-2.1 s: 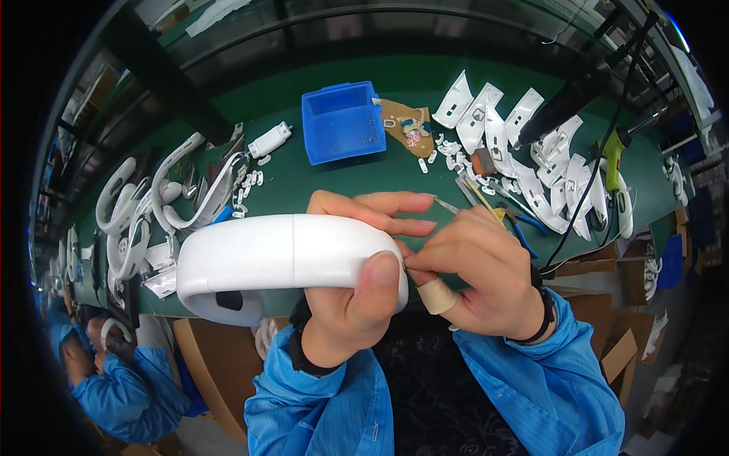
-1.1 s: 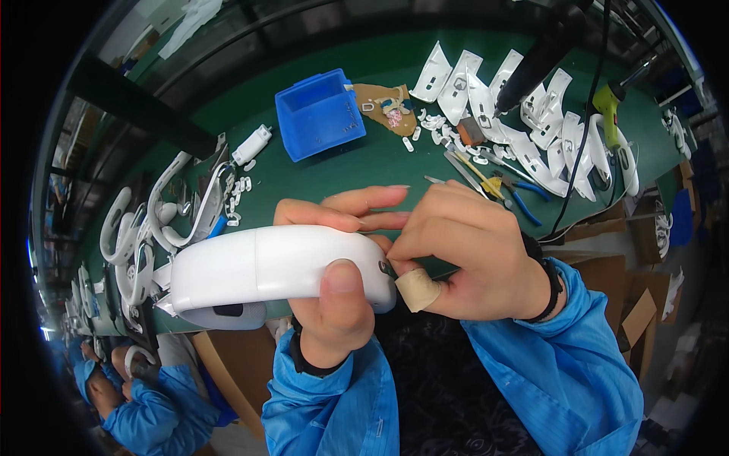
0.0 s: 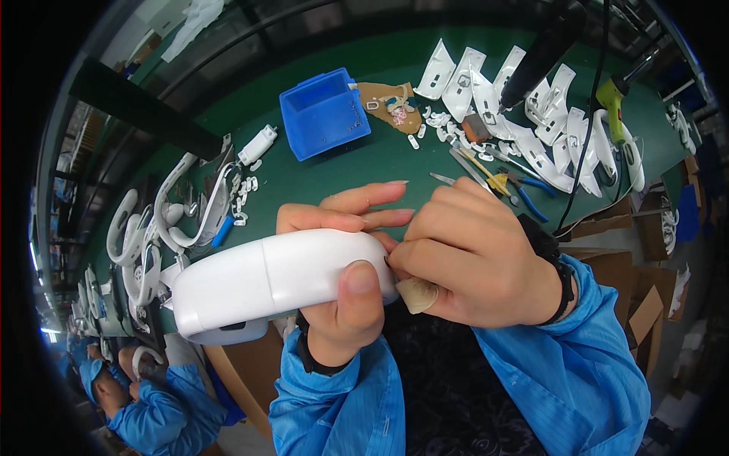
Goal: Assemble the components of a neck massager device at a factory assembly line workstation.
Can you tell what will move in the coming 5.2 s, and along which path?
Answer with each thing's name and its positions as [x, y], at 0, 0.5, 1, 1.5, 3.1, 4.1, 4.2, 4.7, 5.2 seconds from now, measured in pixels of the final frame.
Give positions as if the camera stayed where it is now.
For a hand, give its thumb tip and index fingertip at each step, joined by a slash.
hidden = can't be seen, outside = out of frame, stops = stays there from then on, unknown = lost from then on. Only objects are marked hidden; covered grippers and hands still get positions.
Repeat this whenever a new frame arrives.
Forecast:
white U-shaped neck massager: [277, 274] [278, 273] [279, 267] [247, 289] [321, 160] [340, 178] [341, 177] [337, 175] [335, 173]
left hand: [365, 265]/[339, 211] [360, 275]/[344, 213] [331, 273]/[342, 218] [253, 303]/[298, 239] [302, 249]/[288, 215] [344, 263]/[317, 217] [346, 261]/[317, 215] stops
right hand: [410, 272]/[418, 265] [409, 270]/[418, 265] [405, 273]/[407, 266] [409, 121]/[411, 118] [444, 196]/[435, 149] [455, 201]/[449, 168] [456, 202]/[451, 168] [449, 196]/[445, 166] [447, 194]/[441, 165]

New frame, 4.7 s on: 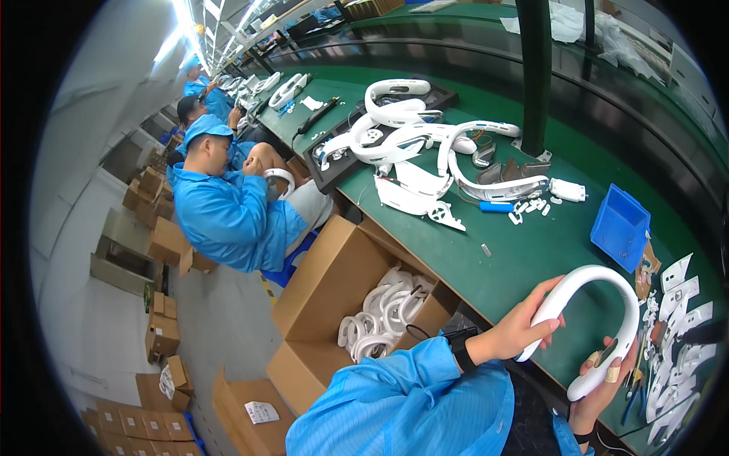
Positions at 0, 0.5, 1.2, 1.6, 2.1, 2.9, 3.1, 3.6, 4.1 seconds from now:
white U-shaped neck massager: [599, 274] [599, 271] [599, 271] [600, 271] [598, 271] [600, 269] [601, 268] [581, 323] [578, 356]
left hand: [558, 323]/[563, 277] [558, 321]/[562, 276] [558, 321]/[562, 276] [559, 321]/[563, 276] [559, 322]/[562, 277] [559, 321]/[564, 276] [561, 320]/[565, 273] [509, 383]/[523, 322] [496, 403]/[509, 358]
right hand: [625, 355]/[632, 334] [625, 352]/[631, 332] [624, 352]/[632, 332] [624, 352]/[634, 332] [623, 353]/[632, 332] [623, 352]/[631, 332] [625, 351]/[633, 330] [557, 415]/[581, 388] [537, 427]/[548, 411]

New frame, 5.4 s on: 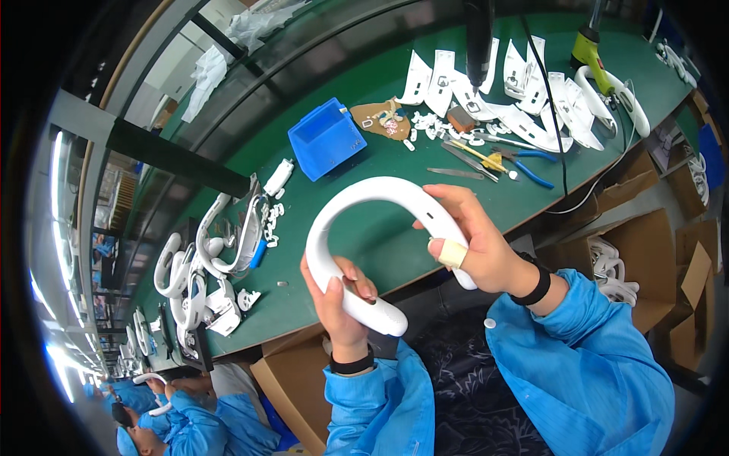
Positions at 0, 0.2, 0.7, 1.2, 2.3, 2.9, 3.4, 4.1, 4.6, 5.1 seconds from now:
left hand: [332, 278]/[320, 245] [343, 260]/[332, 236] [354, 252]/[341, 225] [361, 249]/[345, 223] stops
right hand: [431, 250]/[426, 190] [436, 232]/[432, 185] [442, 218]/[440, 177] [446, 213]/[445, 173] [452, 205]/[450, 167] [451, 207]/[448, 169] [452, 206]/[451, 169] [452, 204]/[452, 167] [449, 207]/[448, 170] [449, 212]/[448, 172]

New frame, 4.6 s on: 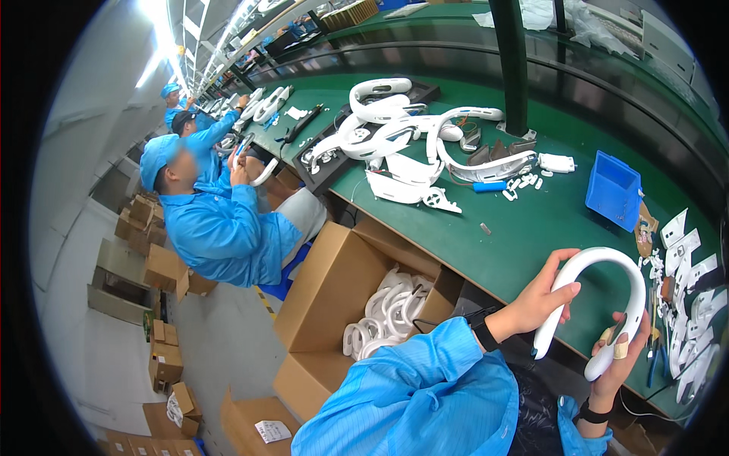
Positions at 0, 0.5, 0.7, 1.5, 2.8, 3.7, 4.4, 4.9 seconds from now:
white U-shaped neck massager: [606, 254] [608, 257] [610, 255] [606, 255] [612, 260] [611, 262] [555, 296] [529, 324]
left hand: [577, 285]/[578, 254] [576, 286]/[577, 255] [575, 286]/[577, 254] [576, 285]/[578, 253] [584, 290]/[582, 257] [549, 275]/[558, 253] [512, 277]/[539, 252] [546, 260]/[559, 246]
right hand: [629, 330]/[642, 307] [627, 333]/[641, 308] [627, 333]/[641, 307] [628, 331]/[642, 305] [633, 337]/[648, 313] [605, 344]/[657, 301] [561, 380]/[627, 355] [555, 391]/[572, 396]

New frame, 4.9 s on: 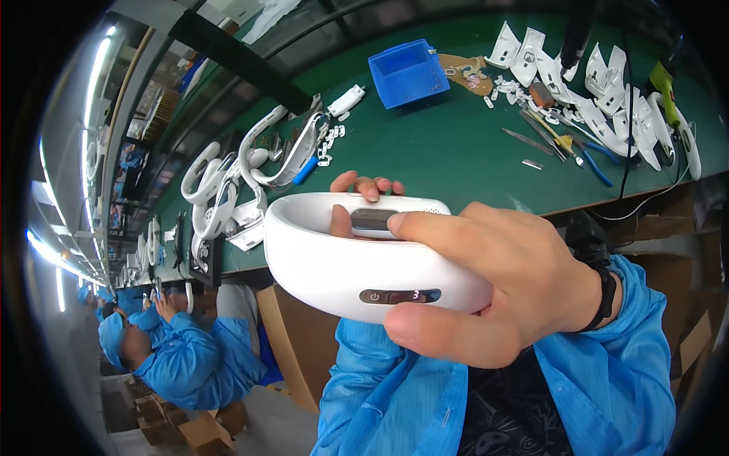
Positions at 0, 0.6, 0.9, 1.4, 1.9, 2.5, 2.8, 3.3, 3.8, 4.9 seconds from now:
white U-shaped neck massager: [336, 268] [337, 256] [341, 252] [355, 226] [370, 204] [666, 278] [578, 428] [535, 422] hidden hidden
left hand: [339, 197]/[353, 173] [342, 202]/[357, 180] [350, 201]/[364, 175] [354, 200]/[362, 169] [357, 205]/[373, 170] [474, 201]/[481, 174] [472, 212]/[484, 196] [455, 194]/[463, 179] [414, 205]/[415, 192] [402, 241]/[426, 233]
right hand: [416, 307]/[380, 316] [428, 286]/[380, 299] [430, 287]/[383, 293] [426, 283]/[402, 244] [446, 282]/[434, 209] [684, 353]/[687, 320] [586, 438]/[590, 441] [524, 422]/[525, 428] [659, 329]/[658, 328] [652, 286]/[650, 289]

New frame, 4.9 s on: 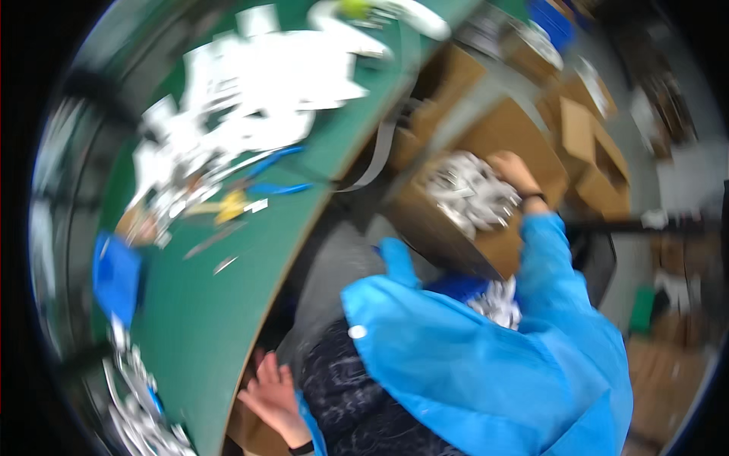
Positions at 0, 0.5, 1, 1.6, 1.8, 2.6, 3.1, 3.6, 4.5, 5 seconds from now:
white U-shaped neck massager: hidden [467, 184] [465, 188] [498, 199] [369, 319] [208, 402] [207, 397] [208, 405] [192, 424] [204, 429]
left hand: [238, 388]/[247, 358] [206, 379]/[212, 363] [206, 379]/[212, 364] [293, 391]/[282, 347] [322, 404]/[236, 323] [225, 438]/[215, 399] [227, 438]/[218, 402] [225, 446]/[218, 413] [219, 445]/[219, 413] [219, 442]/[221, 409]
right hand: [492, 162]/[492, 166] [458, 203]/[458, 199] [459, 211]/[458, 202] [546, 233]/[539, 202] [485, 331]/[446, 282] [259, 380]/[235, 381] [258, 369]/[242, 366] [153, 256]/[150, 253] [252, 442]/[190, 430] [243, 435]/[210, 414]

